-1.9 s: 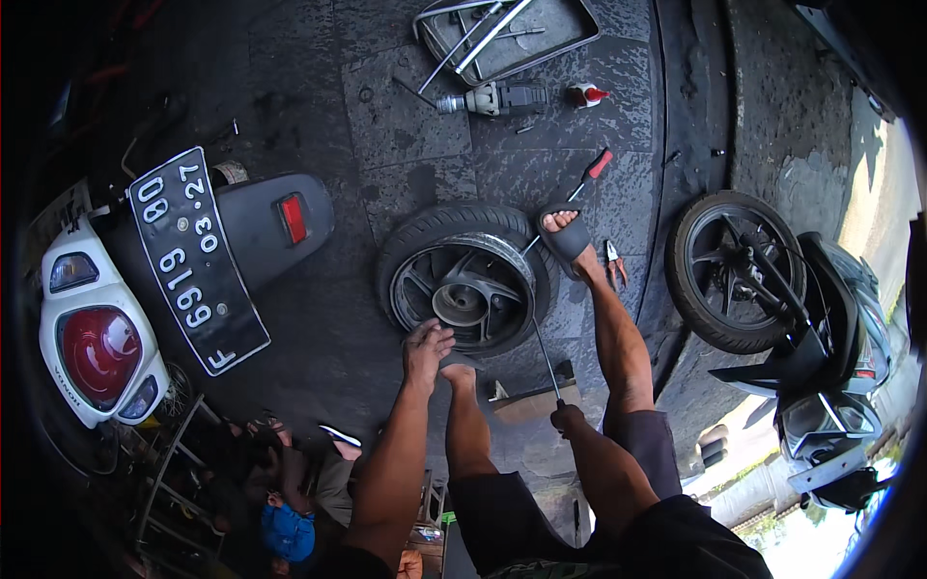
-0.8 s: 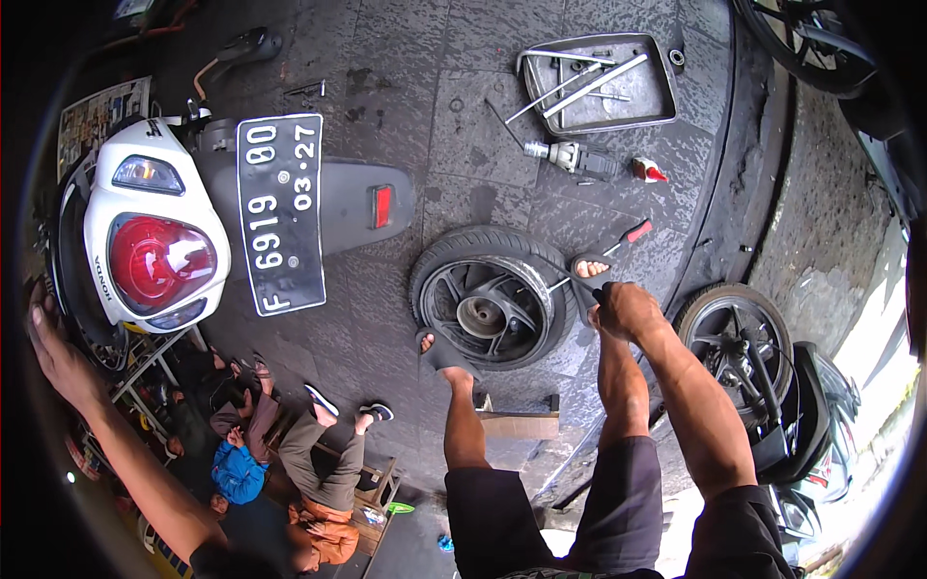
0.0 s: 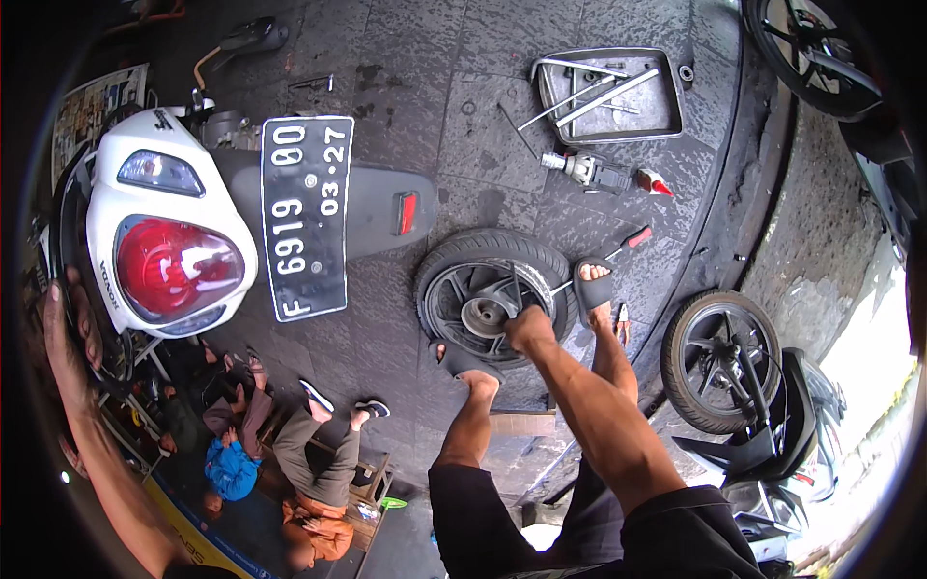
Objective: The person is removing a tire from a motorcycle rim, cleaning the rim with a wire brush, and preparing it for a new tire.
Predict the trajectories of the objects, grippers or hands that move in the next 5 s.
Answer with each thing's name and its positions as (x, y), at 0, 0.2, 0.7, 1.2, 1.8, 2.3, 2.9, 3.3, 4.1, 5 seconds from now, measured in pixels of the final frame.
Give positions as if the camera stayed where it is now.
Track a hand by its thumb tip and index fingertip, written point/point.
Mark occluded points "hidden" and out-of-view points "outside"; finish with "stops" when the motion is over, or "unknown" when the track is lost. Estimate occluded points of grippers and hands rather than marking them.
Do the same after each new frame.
red-handled tire lever: (519, 297) (510, 296) (548, 275) (571, 305) (524, 294) (563, 272) (576, 253) (584, 249) (596, 273) (547, 373)
left hand: (57, 286)/(75, 268) (51, 291)/(71, 268) (49, 317)/(64, 291) (249, 419)/(233, 396) (535, 309)/(539, 318) (521, 291)/(524, 299) (536, 285)/(506, 286) (535, 292)/(502, 291) (537, 294)/(510, 289) (522, 289)/(503, 285)
right hand: (511, 324)/(518, 327) (497, 337)/(508, 329) (542, 290)/(552, 289) (571, 318)/(573, 316) (519, 337)/(523, 331) (574, 293)/(572, 290) (621, 254)/(607, 246) (632, 242)/(641, 231) (638, 281)/(650, 277) (543, 401)/(544, 402)

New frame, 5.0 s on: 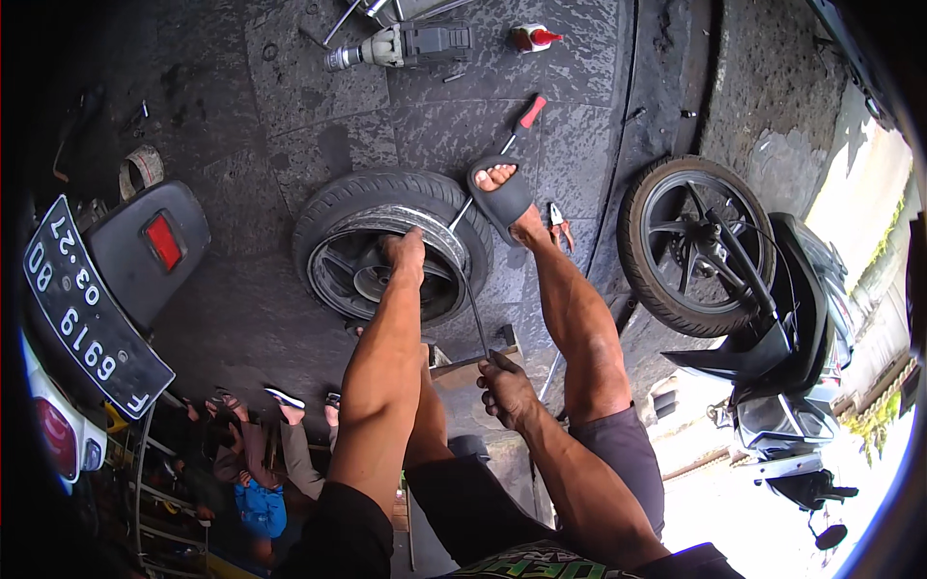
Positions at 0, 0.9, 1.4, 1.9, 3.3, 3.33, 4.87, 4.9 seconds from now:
red-handled tire lever: (478, 326) (487, 318) (463, 332) (472, 336) (514, 330) (516, 326) (467, 322) (469, 323)
right hand: (481, 365)/(488, 360) (491, 350)/(492, 353) (448, 358)/(469, 346) (467, 365)/(478, 352) (529, 367)/(548, 364) (527, 373)/(545, 367) (454, 344)/(468, 335) (459, 344)/(470, 336)

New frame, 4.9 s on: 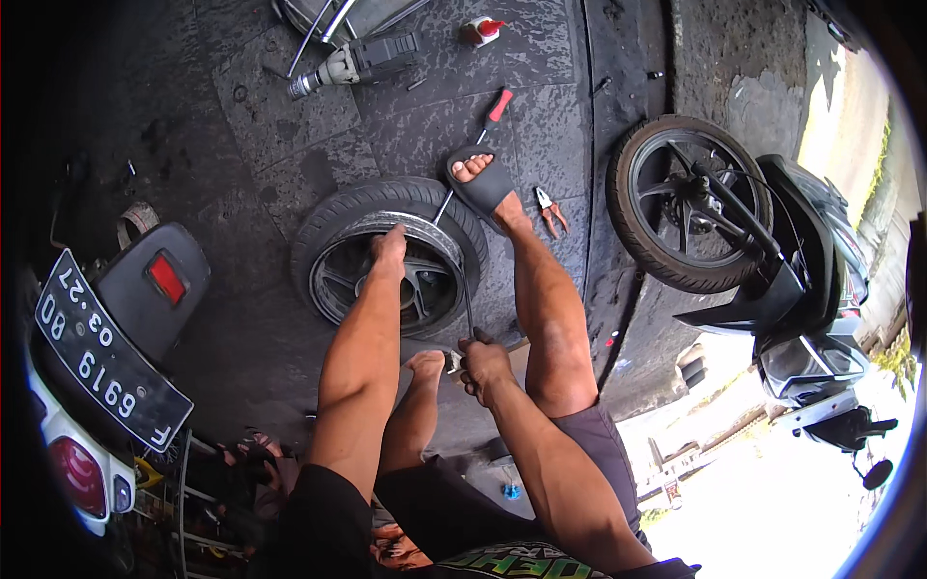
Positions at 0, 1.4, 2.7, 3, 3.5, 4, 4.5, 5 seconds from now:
black rubber tire: (390, 240) (394, 240) (372, 248) stops
red-handled tire lever: (469, 317) (483, 304) (387, 255) (382, 247) (371, 258) (383, 278) (361, 240) (358, 263)
left hand: (398, 226)/(393, 231) (407, 225)/(394, 238) (411, 234)/(405, 234) (268, 439)/(267, 436) unknown
right hand: (462, 338)/(474, 330) (477, 332)/(479, 330) (418, 288)/(422, 264) (405, 269)/(426, 266) (392, 295)/(409, 285) (392, 338)/(396, 286) (376, 253)/(390, 255) (370, 305)/(388, 287)

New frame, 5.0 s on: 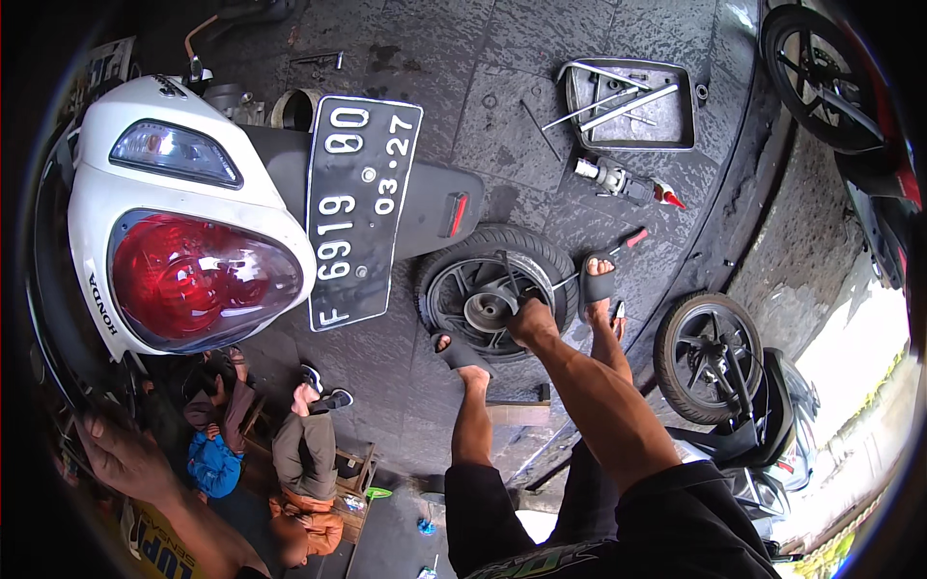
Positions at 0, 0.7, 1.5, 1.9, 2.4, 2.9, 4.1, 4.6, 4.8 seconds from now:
black rubber tire: (498, 276) (498, 276) (498, 276) (498, 276) (498, 276) (498, 276) (498, 270) (474, 304) (469, 314)
spoked motorcycle rim: (491, 305) (491, 305) (491, 305) (491, 305) (491, 305) (491, 305) (494, 300) (468, 339) (455, 350)
red-handled tire lever: (514, 287) (525, 272) (527, 266) (506, 289) (547, 298) (536, 287) (557, 192) stops
left hand: (90, 418)/(112, 411) (80, 420)/(105, 402) (91, 414)/(105, 402) (86, 431)/(113, 428) (65, 413)/(68, 388) (62, 374)/(54, 363) (549, 280)/(542, 274) (505, 355)/(508, 346) (481, 378)/(485, 362)
right hand: (510, 319)/(521, 314) (539, 292)/(545, 295) (522, 296)/(525, 301) (508, 340)/(517, 314) (555, 331)/(552, 323) (506, 321)/(514, 316) (543, 233)/(557, 232) (517, 282)/(533, 283) (502, 301)/(517, 292)

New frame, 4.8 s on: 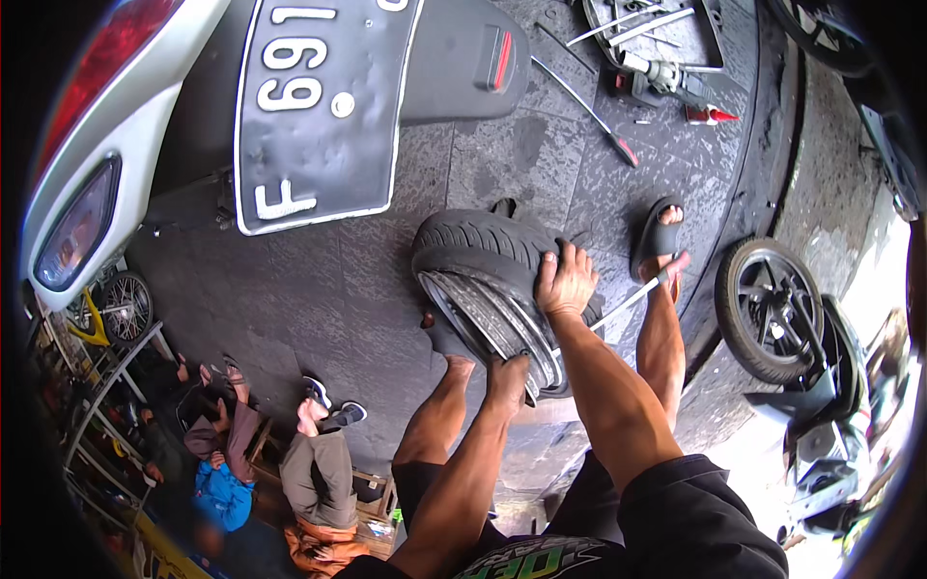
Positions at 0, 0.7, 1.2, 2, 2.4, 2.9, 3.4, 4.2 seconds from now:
black rubber tire: (504, 282) (516, 278) (524, 274) (539, 277) (526, 313) (482, 336) (334, 303) (306, 278)
spoked motorcycle rim: (490, 333) (509, 326) (507, 324) (496, 349) (427, 402) (367, 494) (372, 483) (459, 347)
left hand: (529, 362)/(532, 342) (558, 337)/(564, 337) (538, 339)/(546, 342) (529, 395)/(528, 377) (415, 478)/(440, 455) (382, 527)/(399, 509) (383, 524)/(400, 508) (451, 368)/(468, 355)
right hand: (547, 255)/(563, 243) (538, 220)/(561, 221) (535, 207)/(557, 208) (540, 215)/(584, 200) (530, 291)/(539, 303) (462, 441)/(462, 396) (337, 409)/(320, 372) (719, 328)/(726, 323)

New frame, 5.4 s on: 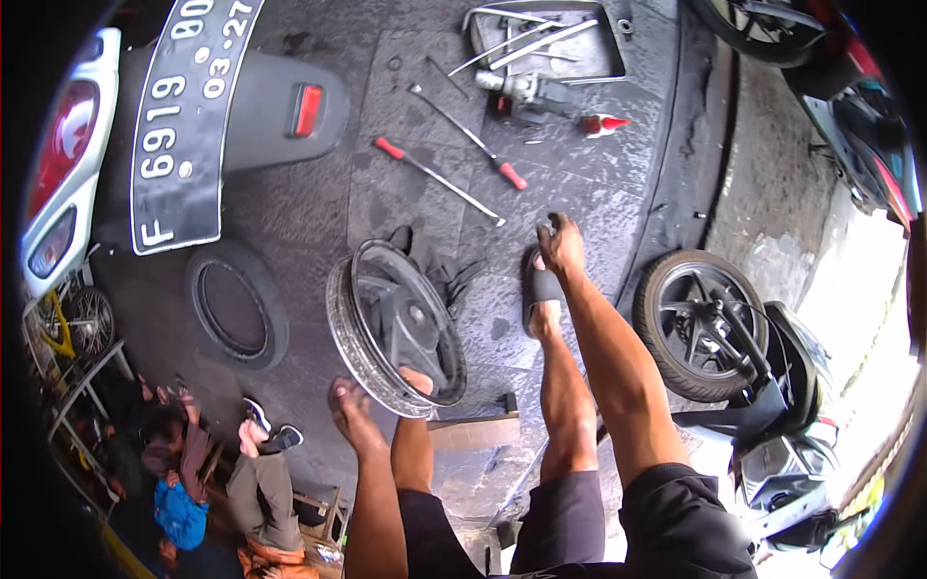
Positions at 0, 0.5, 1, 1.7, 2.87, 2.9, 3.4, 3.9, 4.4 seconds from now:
left hand: (337, 388)/(343, 380) (330, 459)/(323, 457) (389, 467)/(397, 467) (414, 235)/(434, 266) unknown
right hand: (543, 231)/(555, 219) (620, 409)/(623, 406) (682, 382)/(677, 380) (803, 193)/(797, 198) unknown

